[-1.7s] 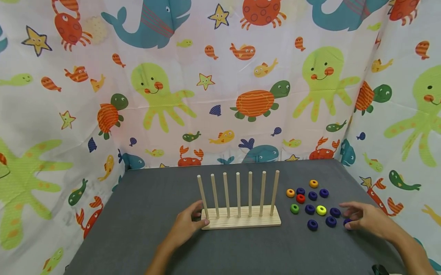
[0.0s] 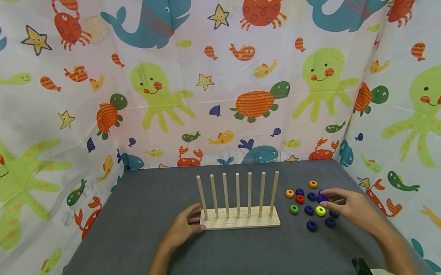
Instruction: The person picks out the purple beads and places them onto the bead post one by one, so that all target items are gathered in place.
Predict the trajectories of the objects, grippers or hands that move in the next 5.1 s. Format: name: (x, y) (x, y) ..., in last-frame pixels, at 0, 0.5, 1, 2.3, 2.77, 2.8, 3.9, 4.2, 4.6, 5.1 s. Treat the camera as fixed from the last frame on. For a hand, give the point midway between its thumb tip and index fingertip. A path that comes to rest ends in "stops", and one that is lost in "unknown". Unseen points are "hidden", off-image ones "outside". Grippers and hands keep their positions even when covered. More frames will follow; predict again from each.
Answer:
purple bead: (322, 199) (304, 195) (292, 191) (245, 188) (225, 188) (225, 188) (206, 178) (202, 177) (199, 176) (205, 215)
right hand: (319, 198) (302, 194) (290, 192) (246, 188) (227, 189) (226, 188) (208, 178) (205, 177) (200, 175) (201, 174)

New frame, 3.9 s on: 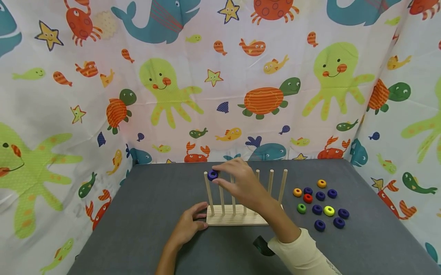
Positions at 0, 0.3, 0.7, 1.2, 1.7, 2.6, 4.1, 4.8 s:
purple bead: (213, 175) (210, 174) (206, 173) (212, 213) stops
right hand: (215, 176) (212, 174) (208, 172) (208, 171) (222, 169) (261, 178) (316, 186) (333, 192)

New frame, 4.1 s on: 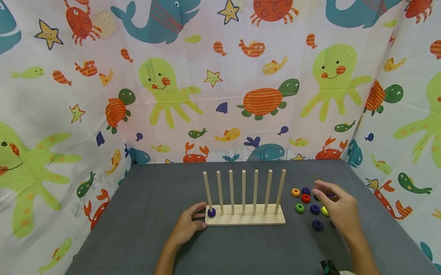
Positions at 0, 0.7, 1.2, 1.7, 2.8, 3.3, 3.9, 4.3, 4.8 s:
purple bead: (340, 213) (340, 213) (340, 213) (341, 212) (340, 205) (328, 196) (315, 188) (306, 181) (300, 168)
right hand: (314, 186) (331, 192) (336, 200) (340, 206) (339, 200) (327, 193) (313, 186) (305, 179) (300, 168)

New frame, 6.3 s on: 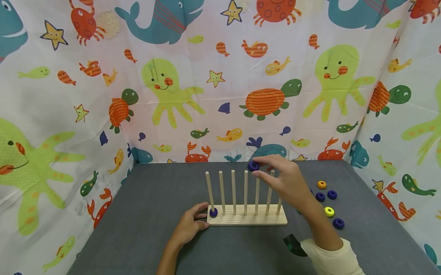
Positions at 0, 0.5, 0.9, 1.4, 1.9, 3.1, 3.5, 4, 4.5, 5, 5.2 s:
purple bead: (253, 167) (236, 169) (223, 173) (213, 174) (208, 172) (212, 209) stops
right hand: (256, 168) (238, 171) (226, 174) (215, 174) (210, 172) (216, 170) (231, 171) (256, 175) (278, 178) (298, 184) (305, 185)

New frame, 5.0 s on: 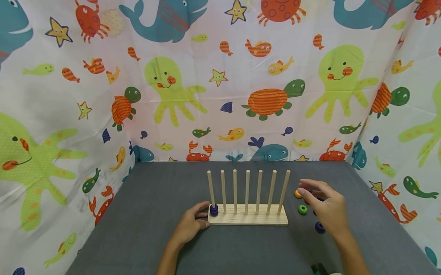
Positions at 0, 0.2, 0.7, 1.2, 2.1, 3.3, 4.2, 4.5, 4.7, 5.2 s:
purple bead: (339, 224) (339, 224) (339, 224) (339, 224) (339, 224) (340, 220) (320, 199) (314, 192) (311, 187) (303, 174)
right hand: (300, 184) (307, 186) (319, 189) (327, 196) (335, 209) (337, 218) (317, 195) (311, 190) (309, 184) (300, 172)

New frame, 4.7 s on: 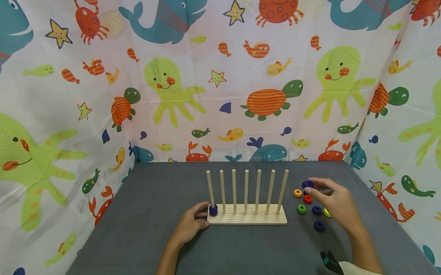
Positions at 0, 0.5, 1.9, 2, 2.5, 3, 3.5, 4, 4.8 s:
purple bead: (308, 185) (300, 173) (257, 164) (253, 165) (233, 168) (218, 171) (211, 172) (208, 170) (213, 205)
right hand: (307, 183) (298, 172) (259, 166) (255, 166) (236, 170) (221, 172) (213, 172) (210, 170) (217, 170)

